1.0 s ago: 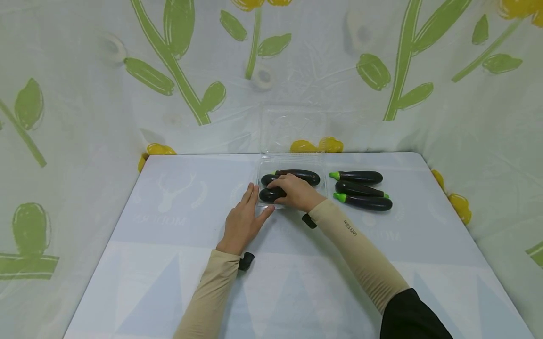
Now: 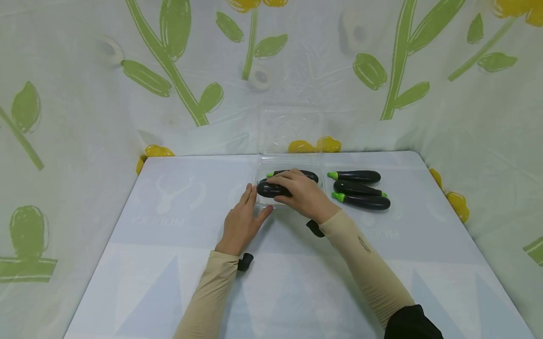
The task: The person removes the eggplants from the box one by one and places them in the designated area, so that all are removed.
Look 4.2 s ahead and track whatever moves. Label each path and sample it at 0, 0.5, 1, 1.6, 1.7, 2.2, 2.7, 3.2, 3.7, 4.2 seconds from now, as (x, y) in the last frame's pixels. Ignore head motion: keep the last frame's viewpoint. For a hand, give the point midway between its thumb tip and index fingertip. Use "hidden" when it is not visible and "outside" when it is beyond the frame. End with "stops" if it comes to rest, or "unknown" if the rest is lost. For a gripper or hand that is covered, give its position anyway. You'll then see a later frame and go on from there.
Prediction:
dark purple eggplant with green stem: (278, 190) (283, 190) (308, 192) (344, 211) (348, 211) (358, 217) (361, 221) (359, 217) (358, 212) (358, 212)
right hand: (269, 191) (277, 193) (304, 196) (338, 213) (343, 214) (352, 218) (354, 218) (355, 216) (356, 212) (357, 211)

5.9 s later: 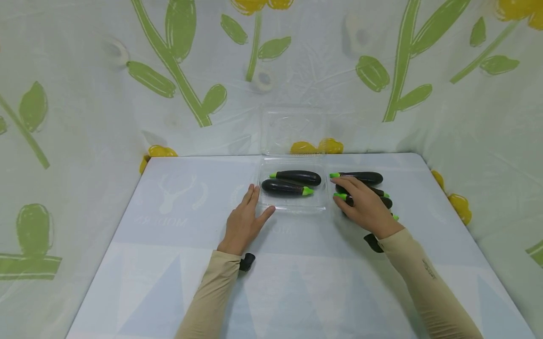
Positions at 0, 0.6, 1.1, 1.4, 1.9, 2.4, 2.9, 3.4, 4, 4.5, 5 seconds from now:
slender dark purple eggplant with green stem: (299, 177) (299, 177) (299, 177) (299, 177) (295, 177) (294, 180) (294, 180) (296, 177) (305, 170) (335, 168) (379, 169)
right hand: (332, 191) (318, 182) (307, 174) (301, 175) (298, 179) (297, 183) (296, 183) (298, 180) (307, 173) (337, 173) (381, 175)

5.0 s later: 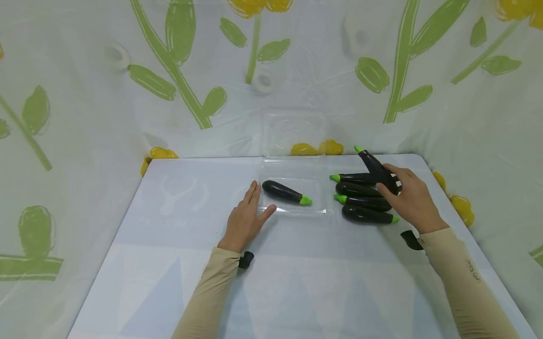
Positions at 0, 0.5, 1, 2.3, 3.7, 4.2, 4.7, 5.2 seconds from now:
slender dark purple eggplant with green stem: (378, 170) (406, 187) (403, 197) (399, 202) stops
right hand: (380, 177) (407, 189) (405, 199) (395, 188) (322, 188) (297, 189) (283, 190) (282, 184)

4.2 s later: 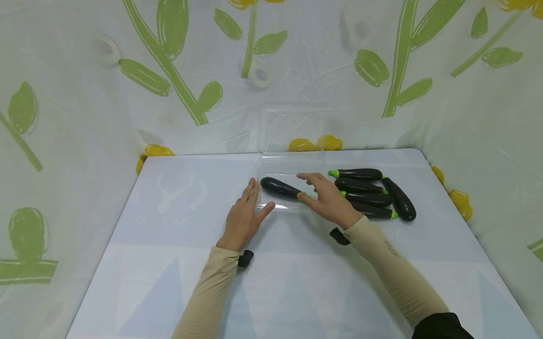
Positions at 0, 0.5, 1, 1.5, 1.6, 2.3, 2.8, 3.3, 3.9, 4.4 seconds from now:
dark purple eggplant with green stem: (283, 189) (283, 189) (283, 189) (282, 187) (282, 187) (283, 186) (285, 182) (287, 174) (292, 169) (312, 166)
right hand: (296, 186) (281, 188) (280, 181) (278, 186) (278, 187) (278, 186) (280, 181) (284, 173) (290, 168) (310, 167)

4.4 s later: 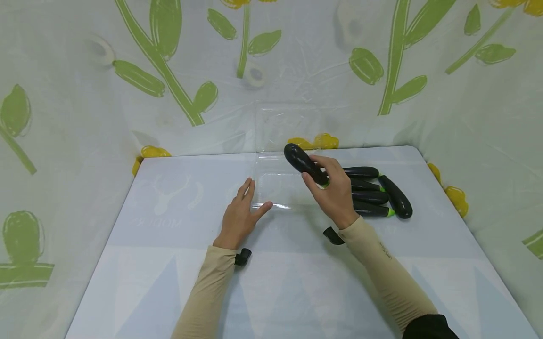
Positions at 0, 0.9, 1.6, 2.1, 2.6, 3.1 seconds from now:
dark purple eggplant with green stem: (307, 165) (359, 177) (412, 169) (410, 179) (407, 185) (405, 190)
right hand: (305, 166) (360, 176) (415, 167) (414, 176) (411, 181) (412, 185)

